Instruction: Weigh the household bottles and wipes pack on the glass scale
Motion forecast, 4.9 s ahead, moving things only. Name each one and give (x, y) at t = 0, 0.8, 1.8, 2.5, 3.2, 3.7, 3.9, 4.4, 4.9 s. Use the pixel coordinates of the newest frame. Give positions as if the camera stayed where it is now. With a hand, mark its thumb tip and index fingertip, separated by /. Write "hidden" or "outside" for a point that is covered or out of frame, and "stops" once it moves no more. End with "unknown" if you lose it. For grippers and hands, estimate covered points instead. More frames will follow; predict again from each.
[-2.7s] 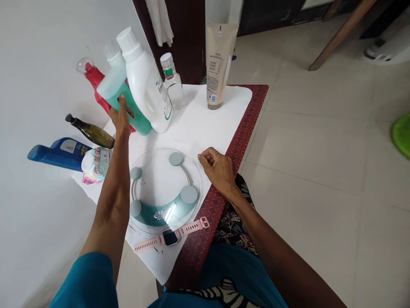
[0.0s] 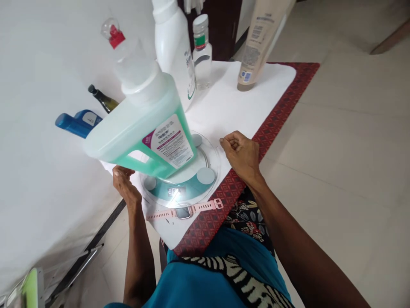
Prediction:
translucent jug of green liquid: (147, 128) (78, 116) (101, 118) (81, 121) stops
white detergent jug: (175, 53) (175, 53) (175, 53) (158, 55) (136, 58) (141, 137) (139, 139) (135, 133) (135, 133)
left hand: (115, 170)/(129, 172) (60, 136)/(80, 157) (82, 124)/(93, 134) unknown

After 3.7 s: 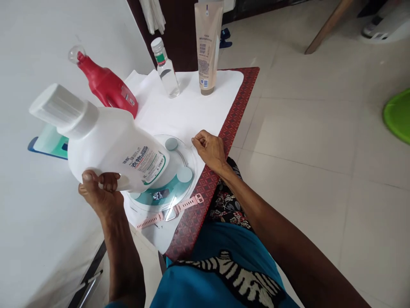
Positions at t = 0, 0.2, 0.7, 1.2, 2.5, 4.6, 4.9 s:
white detergent jug: (115, 150) (114, 153) (114, 147) (114, 147) (67, 156) stops
left hand: (88, 167)/(91, 188) (87, 172)/(97, 190) (104, 185)/(108, 196) (105, 186)/(112, 194) (52, 167)/(64, 183) unknown

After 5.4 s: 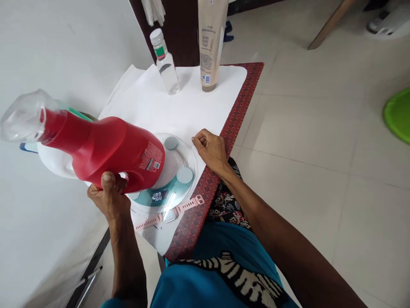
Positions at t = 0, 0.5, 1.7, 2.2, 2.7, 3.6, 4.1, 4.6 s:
red detergent bottle: (115, 152) (115, 152) (115, 152) (115, 152) (110, 133) (103, 109) (99, 113) (97, 113)
right hand: (193, 139)/(196, 144) (192, 140)/(197, 145) (191, 141)/(197, 146) (122, 182)/(135, 185) unknown

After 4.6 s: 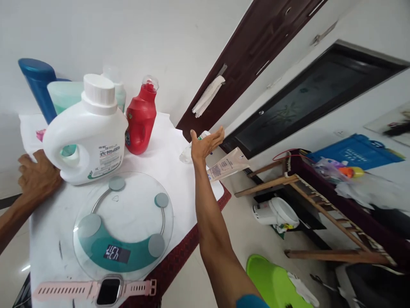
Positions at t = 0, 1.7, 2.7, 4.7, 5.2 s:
small clear bottle with green neck label: (190, 151) (190, 151) (154, 188) (137, 147) (137, 147)
beige squeeze tube: (227, 165) (227, 165) (227, 165) (225, 168) (197, 187)
left hand: (60, 160)/(45, 153) (64, 165)/(48, 153) (65, 167)/(52, 157) (45, 176)/(42, 176) (94, 193)/(98, 190)
right hand: (192, 132)/(216, 127) (187, 207)/(182, 217) (138, 202)/(151, 189) (219, 168)/(222, 168) (180, 191)/(183, 191)

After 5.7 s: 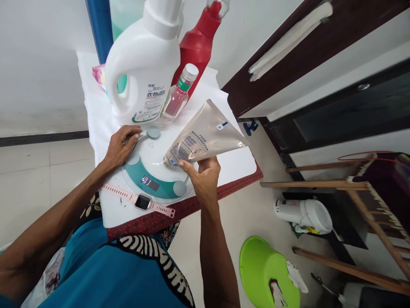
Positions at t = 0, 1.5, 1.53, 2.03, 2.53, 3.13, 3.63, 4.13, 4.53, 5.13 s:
small clear bottle with green neck label: (179, 93) (179, 93) (179, 93) (179, 93) (179, 93) (183, 96) (216, 106) (188, 143) (187, 143) (184, 143)
beige squeeze tube: (204, 139) (244, 112) (243, 107) (216, 76) stops
right hand: (181, 157)/(188, 148) (208, 129)/(216, 128) (210, 124)/(219, 124) (197, 96)/(205, 98) (210, 99)/(208, 97) (168, 98)/(178, 92) (189, 118)/(205, 109) (169, 152)/(186, 139) (198, 184)/(199, 183) (158, 149)/(189, 139)

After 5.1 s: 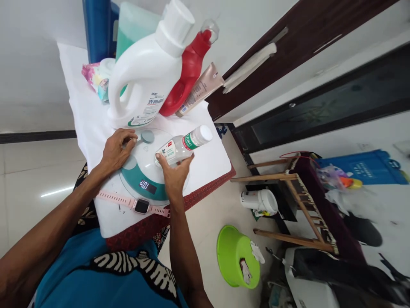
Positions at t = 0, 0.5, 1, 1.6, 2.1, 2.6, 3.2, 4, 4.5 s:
small clear bottle with green neck label: (181, 147) (230, 143) (242, 154) stops
beige squeeze tube: (202, 88) (202, 88) (202, 88) (202, 88) (201, 91) (212, 136) (194, 142) (194, 142) (184, 136)
left hand: (134, 140)/(136, 140) (136, 139)/(137, 139) (136, 138)/(137, 138) (136, 139)/(137, 138) (135, 141)/(137, 140) (135, 141)/(137, 140) (134, 141)/(137, 140) (154, 152)/(146, 132) (181, 166)/(167, 144)
right hand: (158, 153)/(184, 144) (215, 143)/(231, 144) (229, 151)/(242, 157) (220, 125)/(243, 124) (195, 97)/(197, 97) (199, 141)/(201, 144) (194, 165)/(193, 156) (212, 169)/(198, 173) (210, 170)/(200, 173)

